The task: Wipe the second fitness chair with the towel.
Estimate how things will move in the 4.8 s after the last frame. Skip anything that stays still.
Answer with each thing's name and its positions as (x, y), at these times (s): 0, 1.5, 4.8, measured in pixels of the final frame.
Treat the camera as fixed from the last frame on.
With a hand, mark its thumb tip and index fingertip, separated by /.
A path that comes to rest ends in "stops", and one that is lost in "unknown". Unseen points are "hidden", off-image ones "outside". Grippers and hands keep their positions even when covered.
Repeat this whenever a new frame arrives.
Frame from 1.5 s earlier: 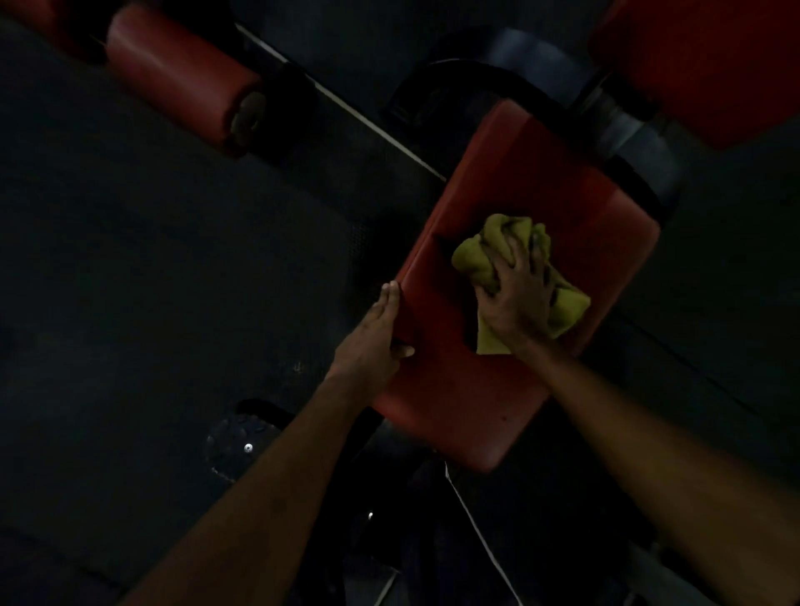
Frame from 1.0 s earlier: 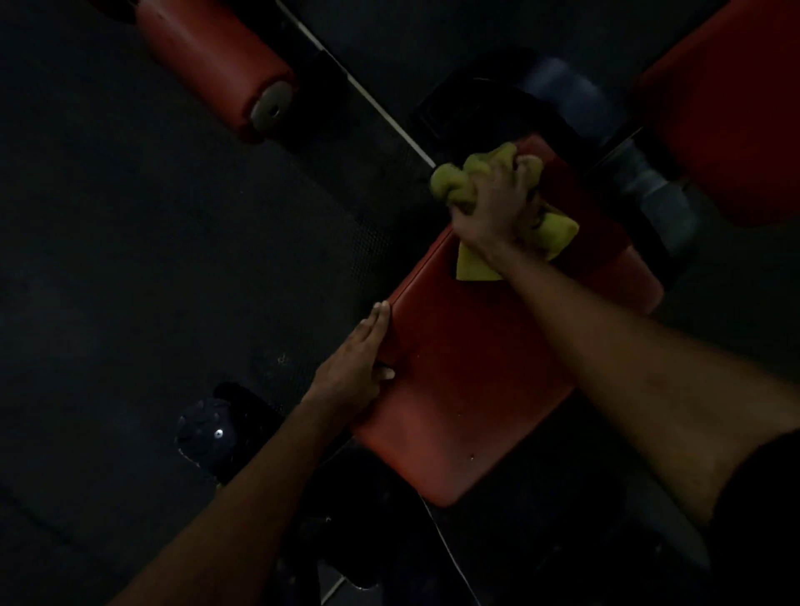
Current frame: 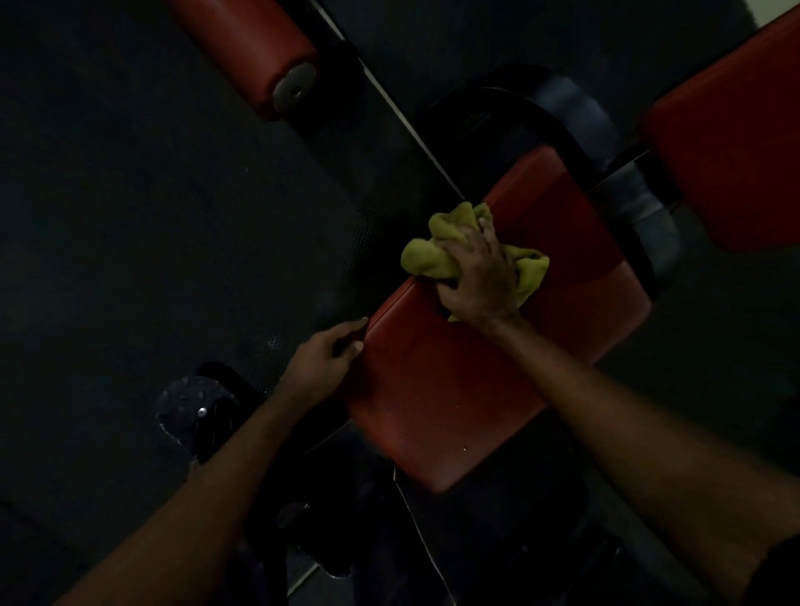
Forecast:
yellow-green towel: (469, 252) (437, 430) (562, 390)
left hand: (362, 345)/(367, 318) (362, 374)/(345, 341) (517, 374)/(484, 283)
right hand: (436, 281)/(439, 244) (404, 465)/(397, 419) (550, 380)/(583, 371)

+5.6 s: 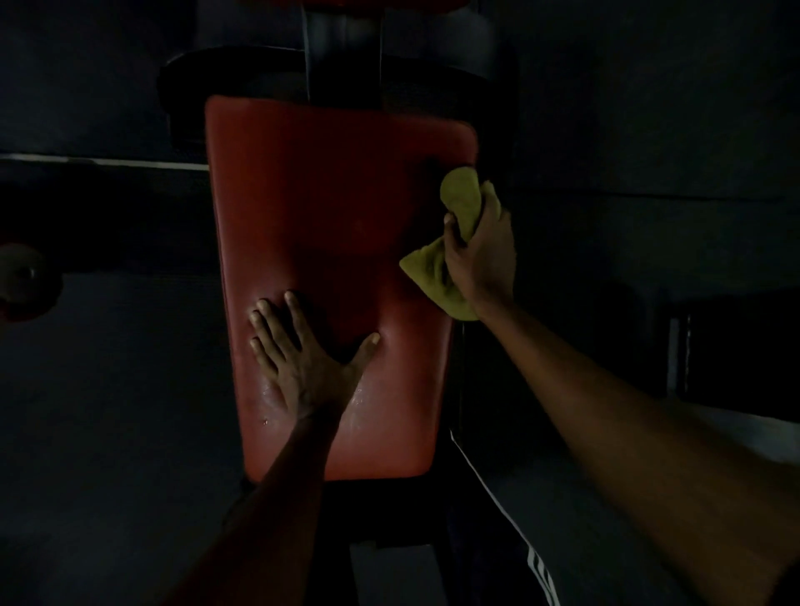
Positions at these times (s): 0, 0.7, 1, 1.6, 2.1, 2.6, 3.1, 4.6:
yellow-green towel: (450, 247) (416, 394) (415, 394) (418, 393) (354, 457) (405, 469) (313, 494) (224, 501)
right hand: (448, 216)/(488, 189) (386, 403)/(416, 367) (390, 396)/(421, 364) (390, 392)/(424, 361) (305, 490)/(322, 434) (381, 481)/(403, 434) (292, 510)/(310, 454) (213, 486)/(233, 425)

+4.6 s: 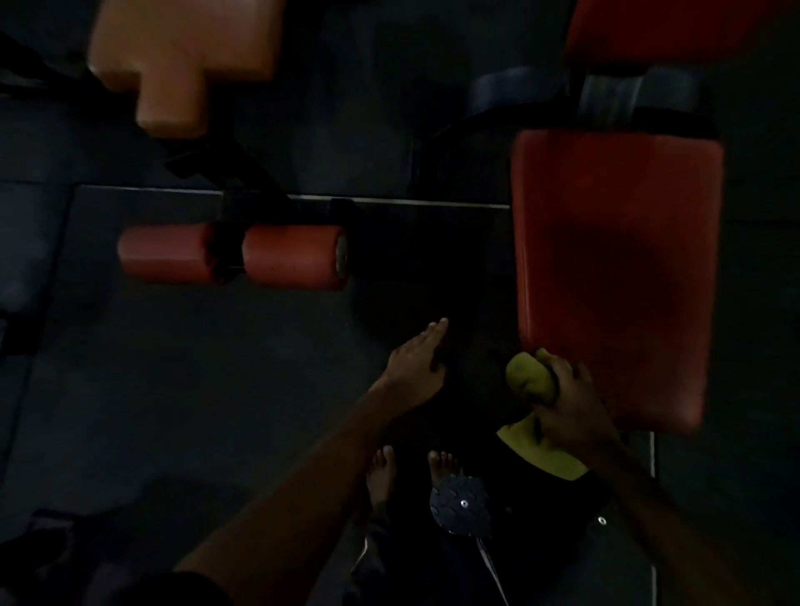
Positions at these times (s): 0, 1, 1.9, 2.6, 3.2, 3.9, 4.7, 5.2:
yellow-green towel: (538, 415) (146, 69) (175, 207) (187, 230) (186, 228) (164, 234) (179, 245) (144, 255)
left hand: (442, 368)/(440, 318) outside (87, 227)/(90, 194) (121, 268)/(129, 246) (115, 268)/(136, 258) (81, 252)/(132, 259) (103, 239)/(129, 246) (117, 204)/(144, 226)
right hand: (530, 400)/(542, 356) (80, 31)/outside (155, 205)/(170, 174) (160, 230)/(183, 217) (159, 226)/(186, 214) (142, 245)/(161, 223) (170, 271)/(174, 237) (122, 273)/(141, 243)

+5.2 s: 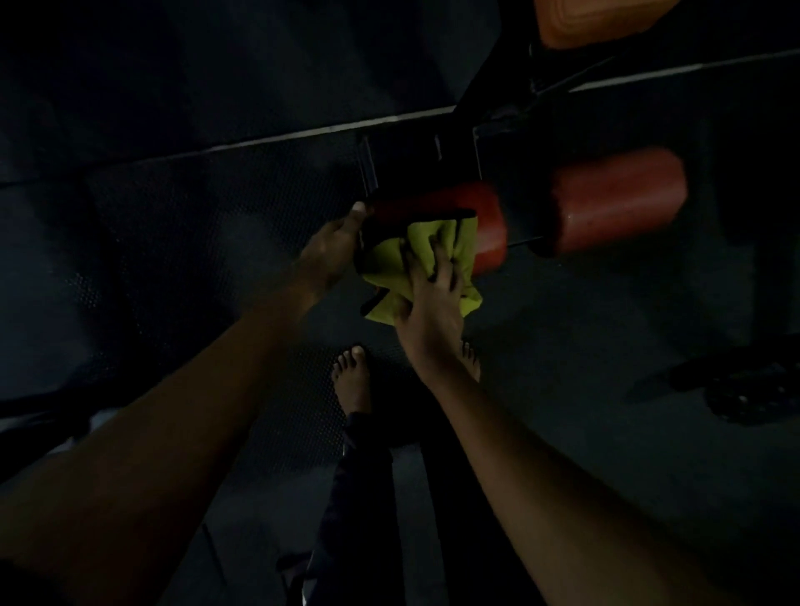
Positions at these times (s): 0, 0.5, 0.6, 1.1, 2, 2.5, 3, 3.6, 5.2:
yellow-green towel: (421, 266) (446, 291) (435, 293) (491, 300) (626, 181) (637, 182) (648, 183) (620, 236) (649, 184)
left hand: (368, 196)/(382, 219) (375, 226)/(371, 205) (379, 238)/(375, 211) (430, 225)/(413, 190) (506, 234)/(472, 183) unknown
right hand: (394, 302)/(405, 249) (490, 267)/(468, 252) (483, 272)/(463, 257) (526, 273)/(542, 266) (622, 166)/(655, 153) unknown

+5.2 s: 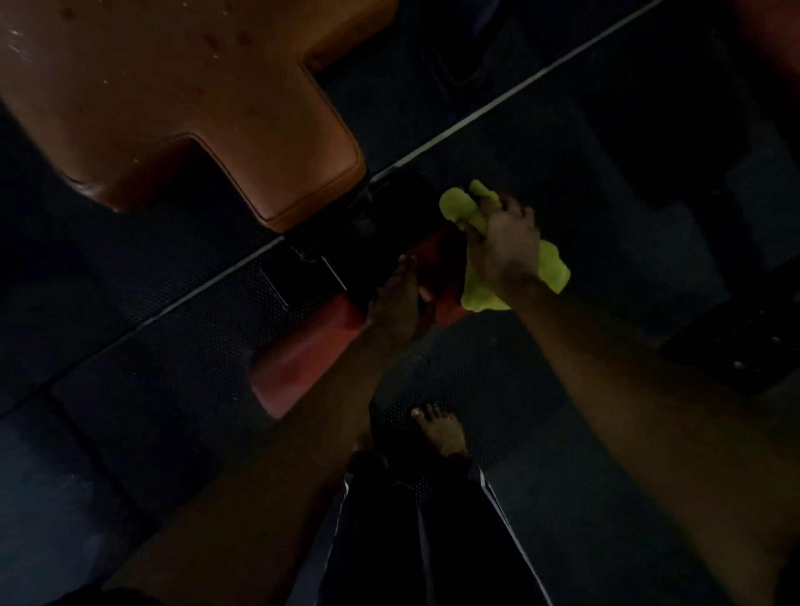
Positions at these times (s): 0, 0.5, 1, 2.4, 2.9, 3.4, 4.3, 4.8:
yellow-green towel: (494, 246) (426, 193) (256, 38) outside outside (138, 3) (95, 101) (248, 71)
right hand: (463, 224)/(482, 202) (393, 134)/(421, 114) (220, 100)/outside outside (52, 4)/outside (91, 26)/outside (104, 159)/(40, 105) (189, 48)/(254, 22)

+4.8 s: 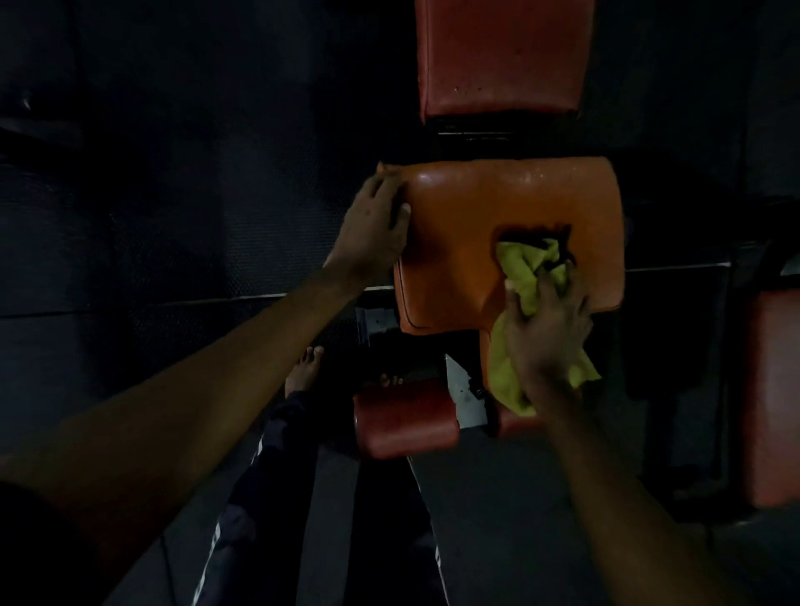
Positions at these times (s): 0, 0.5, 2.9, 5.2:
yellow-green towel: (531, 312) (525, 321) (581, 245) (428, 292)
left hand: (406, 208)/(405, 176) (451, 187)/(424, 157) (475, 187)/(483, 152) (539, 177)/(553, 157)
right hand: (512, 287)/(542, 278) (512, 305)/(542, 283) (586, 202)/(605, 211) (412, 274)/(461, 293)

